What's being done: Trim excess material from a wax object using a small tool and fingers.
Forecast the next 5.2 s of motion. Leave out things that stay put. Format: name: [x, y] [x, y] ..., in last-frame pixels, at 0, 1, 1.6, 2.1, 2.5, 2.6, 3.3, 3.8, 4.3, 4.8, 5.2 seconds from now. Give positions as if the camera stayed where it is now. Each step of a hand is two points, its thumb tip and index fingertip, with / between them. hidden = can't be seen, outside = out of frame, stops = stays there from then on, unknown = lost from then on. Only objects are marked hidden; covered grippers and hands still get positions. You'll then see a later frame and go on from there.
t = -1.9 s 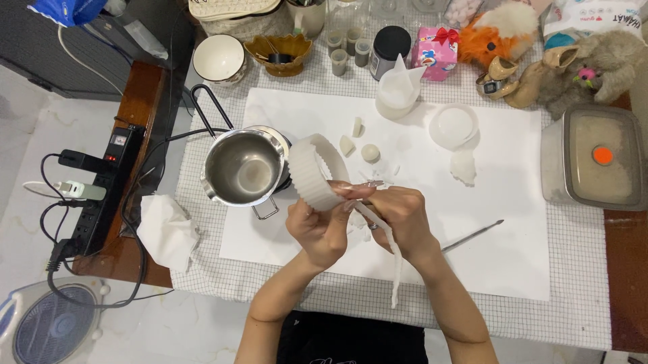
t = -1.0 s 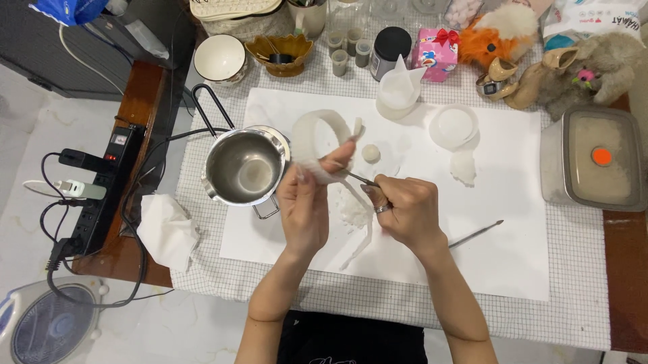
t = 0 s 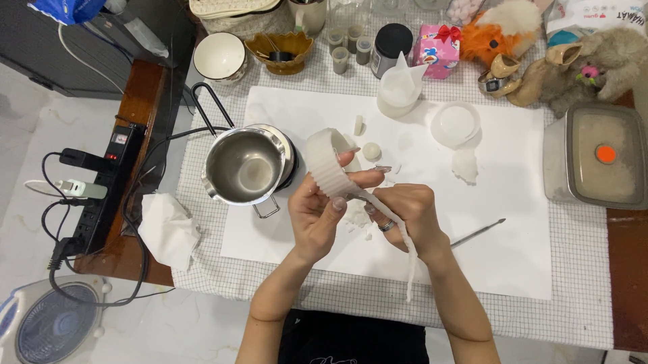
white ribbed translucent ring with trailing strip: [330, 165] [323, 182] [312, 193] [308, 193] [310, 189] [313, 185] [314, 153] [329, 166] [321, 173] [321, 179] [331, 184]
small metal trimming tool: [368, 203] [363, 218] hidden hidden hidden hidden [361, 194] [368, 202] [364, 210] [363, 215] [365, 224]
left hand: [338, 200]/[346, 153] [363, 217]/[357, 206] [362, 212]/[360, 206] [361, 207]/[358, 206] [365, 203]/[362, 202] [364, 203]/[358, 198] [297, 164]/[317, 139] [367, 206]/[339, 138] [364, 208]/[335, 152] [362, 215]/[333, 159] [379, 222]/[375, 207]
right hand: [366, 203]/[376, 218] [360, 216]/[362, 225] [359, 216]/[372, 231] [355, 210]/[370, 227] [350, 205]/[364, 224] [358, 207]/[373, 226] [358, 193]/[384, 220] [366, 198]/[385, 222] [370, 210]/[380, 227] [370, 214]/[381, 226] [366, 225]/[376, 228]

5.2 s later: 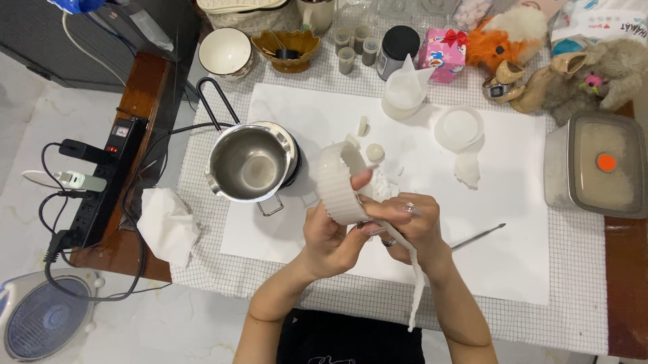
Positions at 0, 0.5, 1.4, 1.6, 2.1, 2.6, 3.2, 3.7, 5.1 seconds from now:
white ribbed translucent ring with trailing strip: [340, 184] [322, 198] [326, 196] [320, 198] [336, 168] [328, 172] [315, 188] [312, 161] [314, 189]
small metal trimming tool: [371, 224] hidden hidden hidden [370, 213] [371, 208] [366, 214] [365, 208] [365, 220]
left hand: [388, 223]/[384, 208] [377, 225]/[379, 212] [376, 220]/[378, 212] [373, 213]/[374, 210] [320, 195]/[365, 180] [372, 220]/[357, 165] [367, 207]/[373, 196] [305, 187]/[342, 152] [361, 211]/[365, 207]
right hand: [372, 226]/[381, 229] [369, 230]/[383, 235] [372, 214]/[383, 232] [370, 208]/[383, 230] [367, 211]/[383, 226] [370, 210]/[389, 228] [367, 212]/[379, 232] [368, 208]/[379, 226] [364, 216]/[377, 234]

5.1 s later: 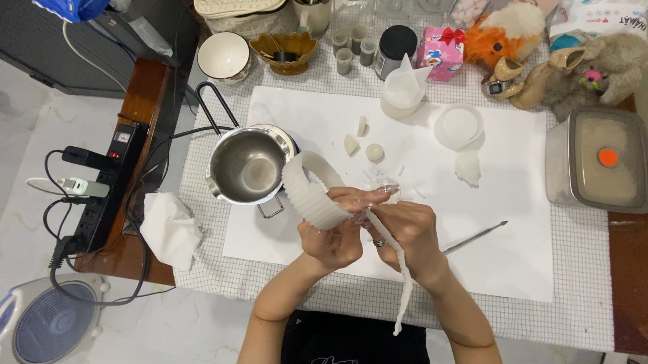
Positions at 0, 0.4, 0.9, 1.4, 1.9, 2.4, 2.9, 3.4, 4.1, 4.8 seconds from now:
white ribbed translucent ring with trailing strip: [313, 191] [327, 169] [311, 151] [341, 172] [325, 187] [319, 198] [308, 203] [314, 193] [326, 161] [328, 161]
small metal trimming tool: [366, 220] [370, 208] [357, 205] [367, 208] [367, 222] [367, 222] [368, 222] [368, 222] [375, 202] [374, 196]
left hand: [360, 212]/[364, 208] [321, 192]/[359, 173] [302, 168]/[321, 145] [340, 208]/[361, 170] [375, 223]/[366, 204] [379, 221]/[372, 207] [377, 213]/[371, 209] [369, 211]/[366, 208] [329, 188]/[358, 169] [332, 184]/[346, 148]
right hand: [364, 216]/[378, 235] [373, 201]/[392, 231] [366, 208]/[391, 231] [370, 210]/[385, 228] [366, 217]/[377, 231] [368, 224]/[383, 238] [365, 218]/[381, 238] [359, 215]/[378, 231] [376, 202]/[395, 231] [372, 205]/[381, 221]

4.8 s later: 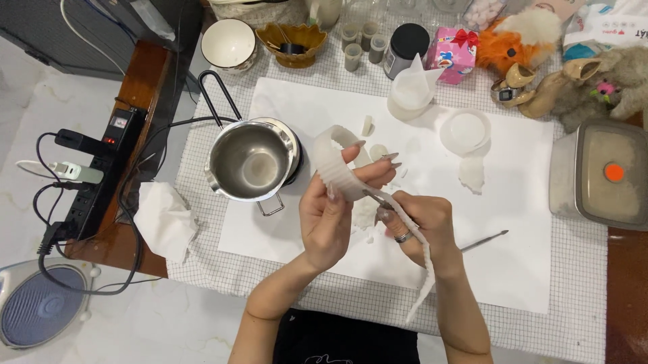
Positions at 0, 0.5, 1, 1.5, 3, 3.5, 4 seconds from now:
white ribbed translucent ring with trailing strip: [337, 164] [336, 164] [331, 178] [332, 185] [310, 198] [335, 175] [318, 151]
small metal trimming tool: [381, 201] [371, 207] [370, 215] [377, 223] [373, 225] [379, 212] [356, 209]
left hand: [340, 188]/[356, 152] [335, 200]/[358, 154] [368, 219]/[359, 189] [374, 230]/[367, 203] [365, 225]/[365, 218] [333, 216]/[361, 198] [305, 170]/[316, 126]
right hand: [378, 211]/[387, 228] [377, 212]/[377, 216] [373, 218]/[374, 222] [376, 222]/[375, 226] [368, 223]/[364, 229] [377, 208]/[377, 214] [365, 209]/[367, 210]

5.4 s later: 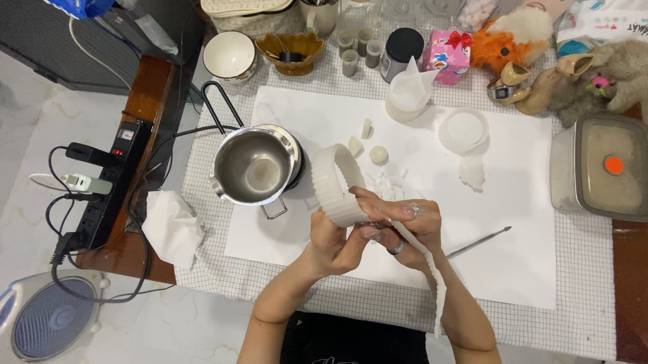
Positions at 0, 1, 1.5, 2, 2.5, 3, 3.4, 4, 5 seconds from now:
white ribbed translucent ring with trailing strip: [335, 187] [326, 194] [308, 208] [290, 199] [335, 166] [326, 179] [318, 186] [304, 190] [324, 171]
small metal trimming tool: [374, 224] [375, 230] [371, 225] [368, 220] [371, 207] [369, 213] [368, 220] [366, 221] [362, 211]
left hand: [377, 227]/[378, 210] [363, 239]/[379, 222] [369, 235]/[374, 223] [359, 212]/[358, 200] [338, 195]/[349, 157] [363, 218]/[363, 203] [356, 223]/[356, 210] [357, 218]/[354, 208] [331, 209]/[349, 173]
right hand: [375, 230]/[371, 216] [368, 231]/[374, 236] [363, 233]/[371, 240] [360, 219]/[367, 233] [378, 213]/[368, 216] [368, 221]/[362, 224] [364, 222]/[360, 231] [363, 220]/[362, 231] [365, 213]/[363, 218]

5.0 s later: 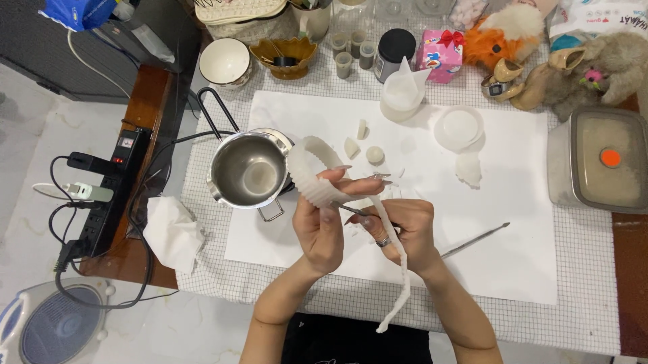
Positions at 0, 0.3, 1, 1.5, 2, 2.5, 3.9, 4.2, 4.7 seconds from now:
white ribbed translucent ring with trailing strip: [316, 173] [314, 185] [297, 203] [335, 176] [314, 161] [325, 179] [326, 171] [310, 167] [316, 191]
small metal trimming tool: [356, 211] [361, 221] [358, 228] [371, 210] [348, 208] [357, 219] [370, 216] [351, 210] [362, 226]
left hand: [324, 210]/[341, 174] [344, 223]/[357, 201] [345, 234]/[355, 215] [306, 189]/[346, 171] [292, 178]/[321, 153] [317, 218]/[362, 203] [305, 195]/[340, 176] [294, 196]/[326, 174] [352, 228]/[362, 212]
right hand: [359, 213]/[357, 218] [361, 221]/[358, 228] [358, 230]/[355, 236] [363, 207]/[360, 217] [361, 208]/[363, 217] [355, 222]/[359, 227] [366, 212]/[369, 222] [356, 212]/[358, 214] [356, 229]/[357, 231]

